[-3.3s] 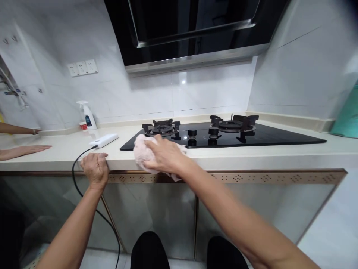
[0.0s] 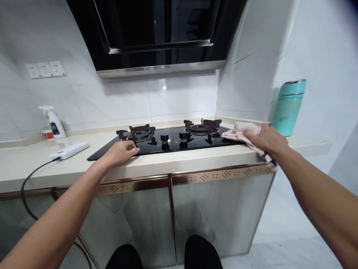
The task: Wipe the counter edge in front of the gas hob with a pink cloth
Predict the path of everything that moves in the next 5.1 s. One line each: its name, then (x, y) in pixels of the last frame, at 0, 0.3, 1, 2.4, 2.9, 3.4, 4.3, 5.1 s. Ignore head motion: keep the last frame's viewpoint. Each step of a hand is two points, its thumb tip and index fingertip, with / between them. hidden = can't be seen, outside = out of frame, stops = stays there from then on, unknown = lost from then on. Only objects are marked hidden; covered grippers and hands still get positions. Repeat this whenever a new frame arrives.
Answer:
pink cloth: hidden hidden (190, 150) (168, 160) (264, 139) (220, 142) (181, 152) (190, 151)
left hand: (141, 149)/(137, 153) (157, 153)/(155, 149) (152, 153)/(154, 149) (151, 154)/(153, 151) (154, 153)/(154, 150) (154, 154)/(154, 150) (151, 148)/(153, 153) (147, 151)/(152, 149)

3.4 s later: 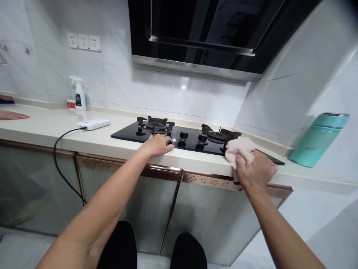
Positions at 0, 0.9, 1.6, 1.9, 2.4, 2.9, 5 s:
pink cloth: (241, 152) (199, 151) (207, 153) (201, 153) (190, 152) (182, 152) hidden
left hand: (173, 146)/(172, 143) (173, 140)/(171, 145) (167, 142)/(170, 142) (168, 142)/(171, 143) (167, 142)/(171, 143) (170, 138)/(169, 144) (173, 146)/(171, 144)
right hand: (239, 156)/(246, 152) (194, 146)/(200, 141) (206, 149)/(206, 144) unknown

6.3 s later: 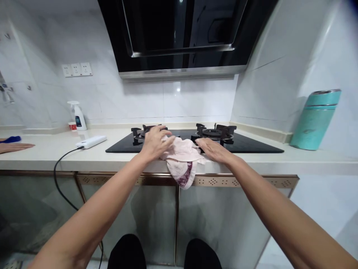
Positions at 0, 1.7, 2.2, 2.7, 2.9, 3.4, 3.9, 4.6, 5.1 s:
pink cloth: (182, 157) (117, 157) (182, 164) (188, 163) (183, 162) (147, 158) (119, 159) (187, 168) (189, 170)
left hand: (171, 138)/(171, 136) (117, 148)/(109, 143) (185, 156)/(180, 150) (190, 151)/(187, 145) (183, 151)/(180, 143) (143, 145)/(140, 141) (111, 147)/(106, 142) (189, 159)/(184, 152) (195, 162)/(187, 153)

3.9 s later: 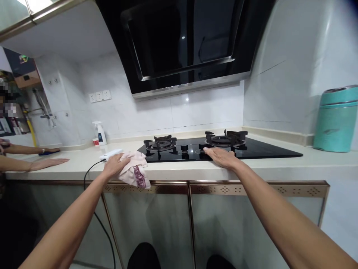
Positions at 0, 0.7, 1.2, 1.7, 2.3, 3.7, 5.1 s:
pink cloth: (134, 169) (195, 176) (197, 177) (141, 178) (121, 176) (216, 178) (118, 180)
left hand: (128, 159)/(123, 154) (196, 166)/(192, 160) (203, 169)/(195, 161) (137, 171)/(134, 161) (116, 177)/(114, 164) (214, 178)/(217, 166) (113, 180)/(115, 167)

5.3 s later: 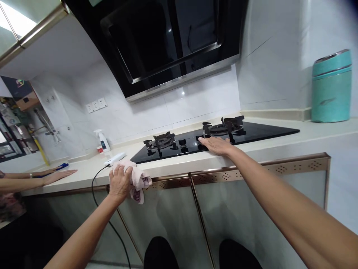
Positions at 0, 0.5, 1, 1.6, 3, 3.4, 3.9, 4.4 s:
pink cloth: (134, 179) (178, 173) (217, 168) (178, 174) (137, 180) (174, 175) (213, 171) (208, 174)
left hand: (129, 180)/(131, 168) (175, 171)/(175, 160) (217, 162)/(219, 155) (174, 173)/(177, 166) (134, 182)/(133, 168) (172, 177)/(170, 162) (212, 174)/(208, 155) (205, 173)/(202, 155)
right hand: (198, 138)/(202, 146) (199, 138)/(202, 147) (203, 136)/(206, 147) (202, 138)/(205, 148) (199, 138)/(202, 149) (199, 138)/(202, 149) (201, 139)/(203, 148) (195, 141)/(190, 144)

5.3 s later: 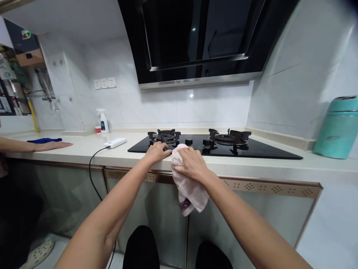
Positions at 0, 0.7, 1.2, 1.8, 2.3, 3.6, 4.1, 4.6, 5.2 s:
pink cloth: (189, 182) (262, 182) (256, 177) (180, 183) (177, 184) hidden (264, 194) (220, 192) (165, 184)
left hand: (170, 152)/(169, 150) (170, 152)/(168, 151) (171, 152)/(169, 151) (170, 151)/(168, 152) (169, 151)/(168, 151) (170, 151)/(168, 151) (171, 152)/(169, 151) (153, 149)/(154, 149) (140, 149)/(140, 150)
right hand: (176, 166)/(178, 156) (256, 156)/(268, 161) (243, 146)/(254, 153) (171, 175)/(170, 167) (170, 179)/(164, 169) unknown

